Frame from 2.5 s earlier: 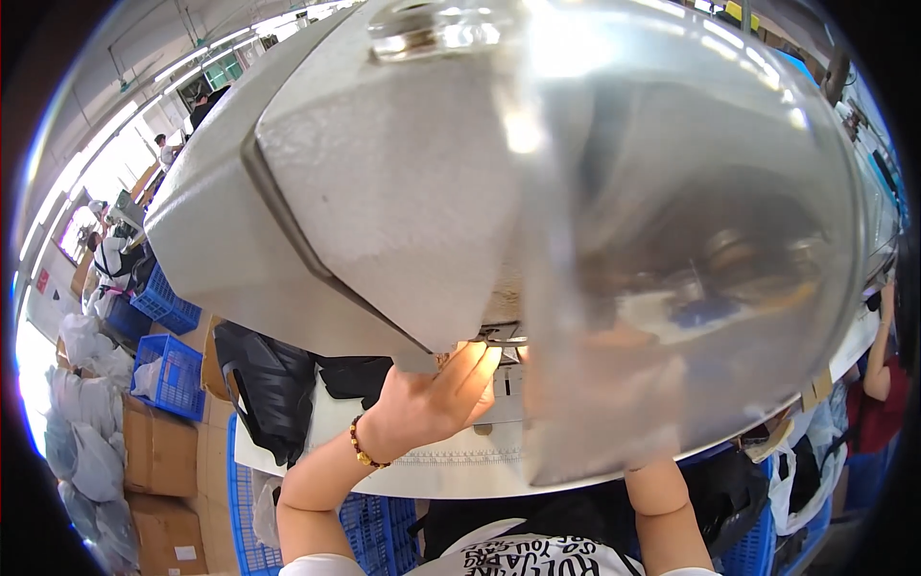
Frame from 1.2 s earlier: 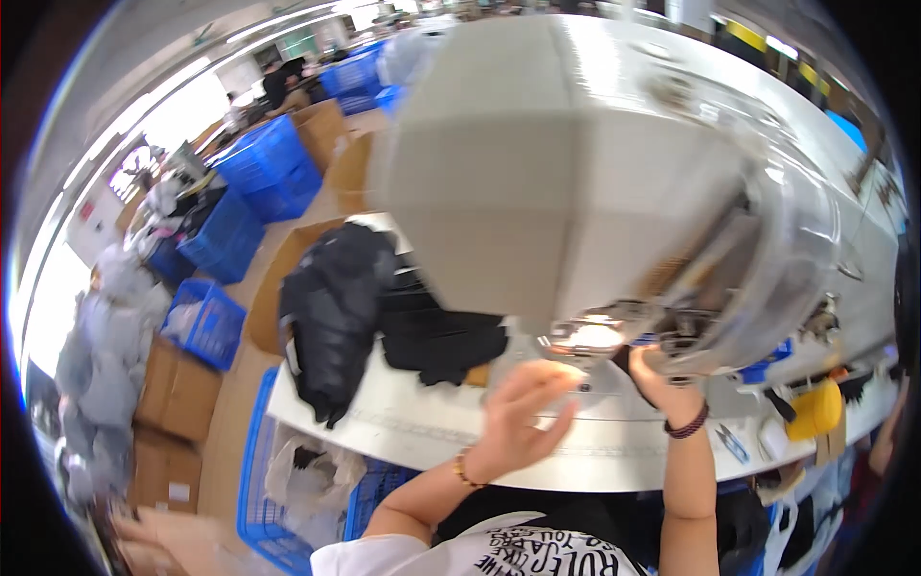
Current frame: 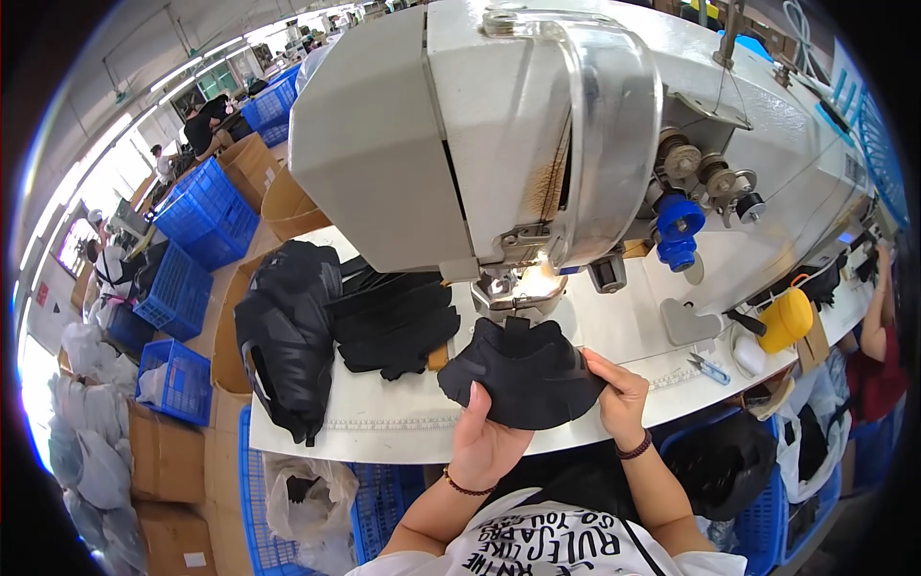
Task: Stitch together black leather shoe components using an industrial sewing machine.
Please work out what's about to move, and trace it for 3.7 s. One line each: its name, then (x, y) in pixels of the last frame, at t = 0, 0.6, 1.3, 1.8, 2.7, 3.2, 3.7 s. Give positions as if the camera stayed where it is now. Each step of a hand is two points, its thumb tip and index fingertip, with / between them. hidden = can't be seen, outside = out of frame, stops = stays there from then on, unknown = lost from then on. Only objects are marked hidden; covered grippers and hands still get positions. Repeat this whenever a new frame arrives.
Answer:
black shoe upper: (521, 377) (359, 422) (295, 336) (294, 299) stops
black shoe upper: hidden hidden hidden hidden (723, 455) (725, 464) (740, 446)
black heel lining piece: (396, 338) (396, 338) (396, 338) (396, 338) (392, 324) (419, 312) (426, 307)
left hand: (468, 385)/(510, 342) (291, 452)/(305, 431) (241, 371)/(260, 369) (314, 341)/(302, 323) (417, 321)/(401, 292) (425, 319)/(409, 299) (431, 332)/(418, 307)
right hand: (598, 387)/(585, 362) (459, 403)/(408, 398) (491, 416)/(469, 410) (549, 422)/(532, 421) (749, 451)/(748, 440) (735, 452)/(737, 435) (753, 439)/(761, 424)

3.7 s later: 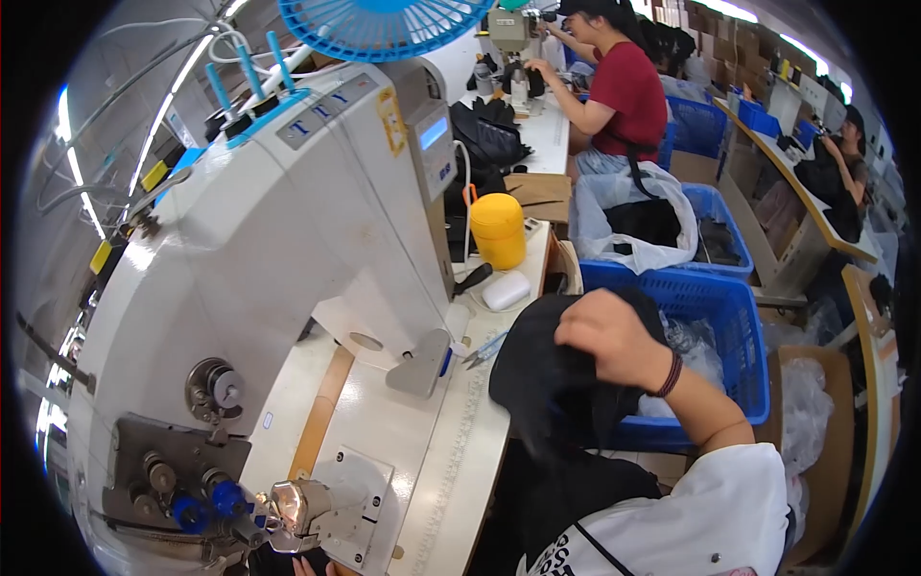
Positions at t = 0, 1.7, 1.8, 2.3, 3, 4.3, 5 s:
black shoe upper: (568, 374) hidden hidden hidden (339, 479) hidden hidden
black heel lining piece: (295, 563) hidden hidden outside outside hidden hidden
left hand: (327, 564)/(302, 559) (340, 557)/(324, 546) (340, 558)/(324, 547) (334, 559)/(314, 541) (327, 556)/(310, 538) (322, 554)/(306, 546) (321, 549)/(311, 548)
right hand: (573, 351)/(559, 342) (347, 513)/(326, 511) (346, 513)/(324, 511) (359, 506)/(331, 514) (359, 491)/(331, 509) (346, 509)/(326, 518) (346, 497)/(320, 497)

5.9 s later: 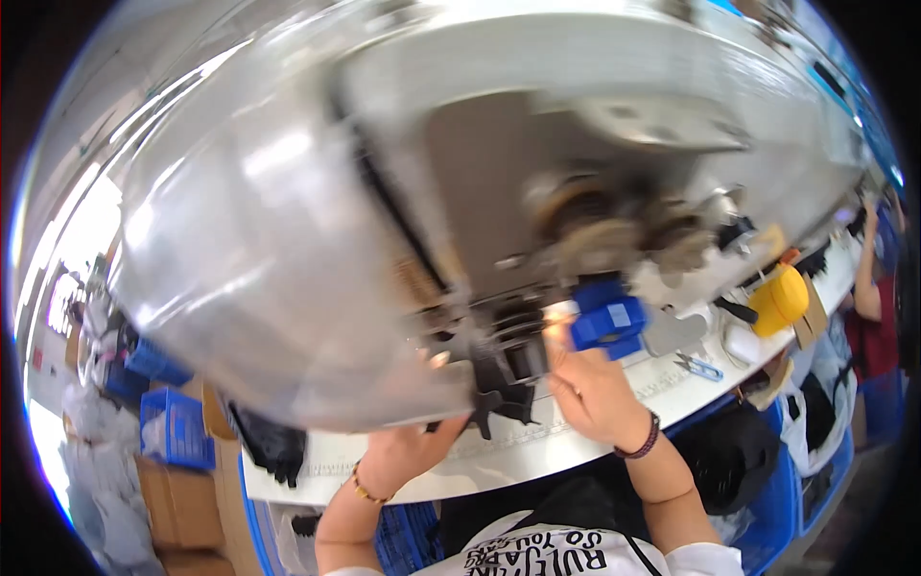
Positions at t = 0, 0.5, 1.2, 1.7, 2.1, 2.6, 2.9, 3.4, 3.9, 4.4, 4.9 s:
black shoe upper: (504, 367) (513, 335) (511, 331) (509, 324) (507, 325) (506, 337) (485, 369) (483, 361) (482, 389) (499, 397) (496, 389)
black heel lining piece: (497, 403) (467, 411) (462, 417) (456, 405) (455, 383) (453, 380) (434, 380) (478, 416) (485, 420) stops
left hand: (464, 409)/(438, 365) (372, 388)/(345, 338) (372, 356)/(347, 339) (356, 362)/(326, 340) (464, 424)/(449, 369) (439, 411)/(436, 359) (429, 396)/(434, 354) (459, 415)/(467, 380) (461, 422)/(465, 400) (465, 403)/(464, 394) (432, 402)/(416, 366)
right hand: (548, 377)/(528, 345) (499, 411)/(493, 368) (478, 421)/(477, 364) (472, 416)/(479, 344) (481, 399)/(503, 332) (490, 396)/(499, 338) (494, 404)/(487, 385) (502, 405)/(492, 393) (502, 407)/(493, 397) (501, 390)/(491, 378) (506, 400)/(507, 352)

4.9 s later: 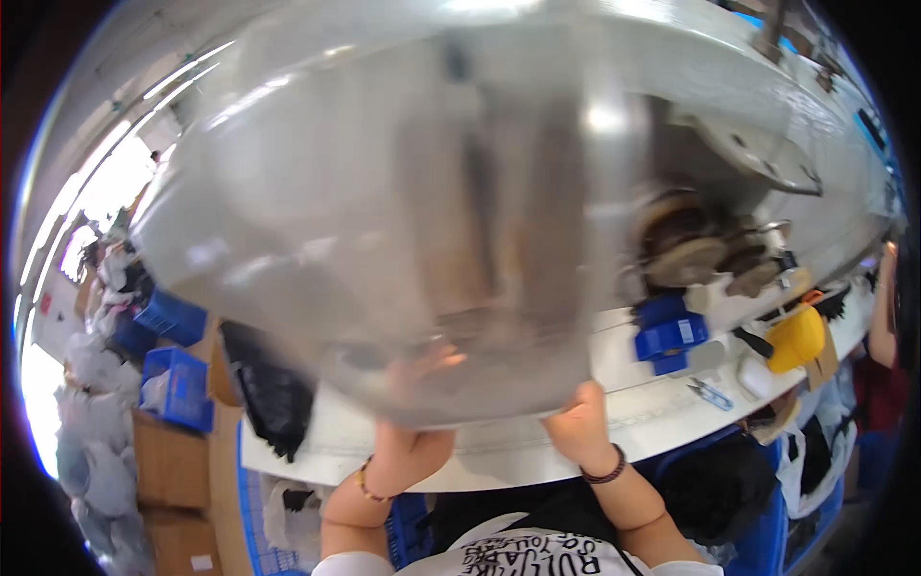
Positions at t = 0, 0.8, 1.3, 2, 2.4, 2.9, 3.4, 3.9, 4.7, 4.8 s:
black shoe upper: (517, 387) (513, 373) (527, 369) (516, 367) (495, 358) (494, 345) (498, 344) (499, 345) hidden hidden
black heel lining piece: (505, 414) (505, 420) (510, 410) (518, 395) (513, 392) (518, 379) (509, 372) (487, 369) hidden hidden
left hand: (452, 392)/(443, 354) (480, 407)/(490, 390) (478, 400)/(488, 390) (487, 409)/(495, 396) (489, 410)/(496, 394) (495, 402)/(502, 369) (487, 391)/(489, 367) (481, 385)/(485, 367) (460, 373)/(483, 351) (469, 382)/(484, 360)
right hand: (526, 399)/(534, 352) (529, 395)/(528, 366) (528, 394)/(538, 358) (529, 391)/(528, 361) (529, 389)/(529, 361) (531, 380)/(531, 361) (538, 370)/(530, 354) (520, 371)/(513, 360) (503, 385)/(497, 376) (507, 388)/(504, 384)

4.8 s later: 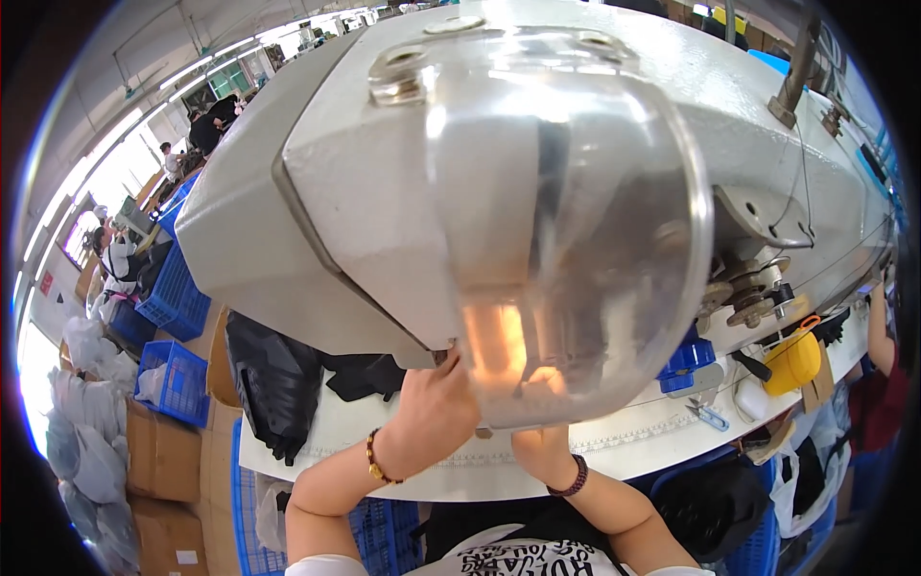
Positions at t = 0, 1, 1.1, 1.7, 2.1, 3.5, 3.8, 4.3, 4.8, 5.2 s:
black shoe upper: hidden hidden hidden hidden hidden (520, 397) (520, 413) (526, 409) (538, 409) (545, 399)
left hand: (475, 396)/(492, 375) (480, 374)/(471, 362) (478, 369)/(470, 352) (458, 390)/(474, 370) (480, 381)/(485, 373) (475, 385)/(474, 372) (488, 384)/(490, 366) (481, 377)/(483, 361) (454, 364)/(452, 345) (470, 380)/(482, 362)
right hand: (512, 403)/(509, 399) (563, 388)/(556, 365) (563, 395)/(556, 372) (539, 402)/(528, 369) (538, 398)/(535, 366) (507, 416)/(513, 381) (515, 403)/(514, 366) (526, 373)/(525, 337) (549, 349)/(548, 303) (547, 319)/(549, 278)

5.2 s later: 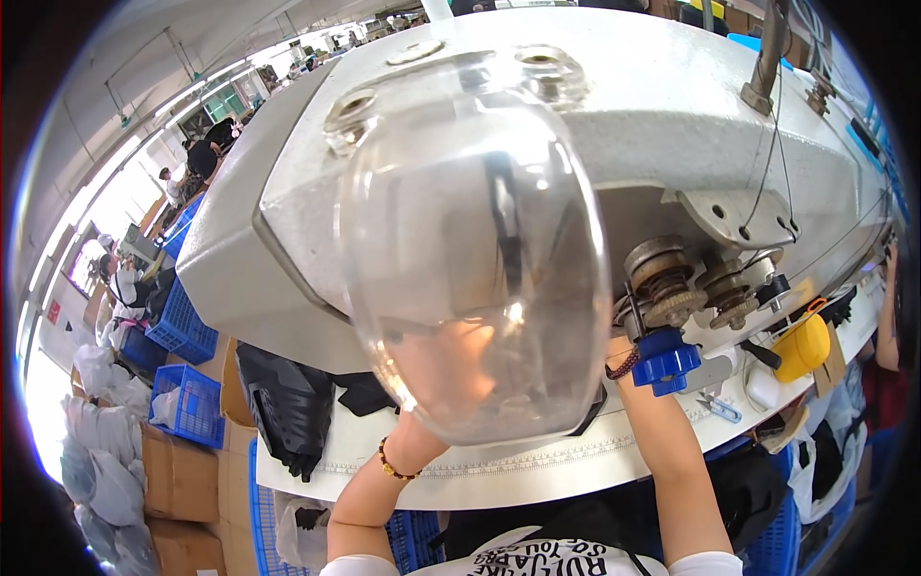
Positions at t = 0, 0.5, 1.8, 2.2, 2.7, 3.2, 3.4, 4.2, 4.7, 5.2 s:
black shoe upper: (554, 403) (557, 406) (506, 412) (543, 379) (543, 380) (540, 381) (539, 381) (535, 383) hidden hidden
black heel lining piece: hidden hidden (441, 427) (506, 466) (519, 481) (509, 477) (505, 475) (490, 467) hidden hidden
left hand: (478, 388)/(488, 371) (476, 399)/(486, 386) (456, 394)/(467, 360) (487, 428)/(496, 397) (516, 410)/(510, 388) (483, 409)/(508, 384) (499, 418)/(519, 401) (481, 400)/(499, 379) (465, 404)/(476, 374) (476, 436)/(486, 391)
right hand: (553, 323)/(553, 282) (551, 329)/(552, 295) (528, 408)/(509, 374) (567, 382)/(543, 366) (555, 394)/(534, 371) (548, 394)/(536, 362) (549, 395)/(541, 360) (553, 386)/(533, 371) (544, 397)/(518, 379) (540, 406)/(521, 381)

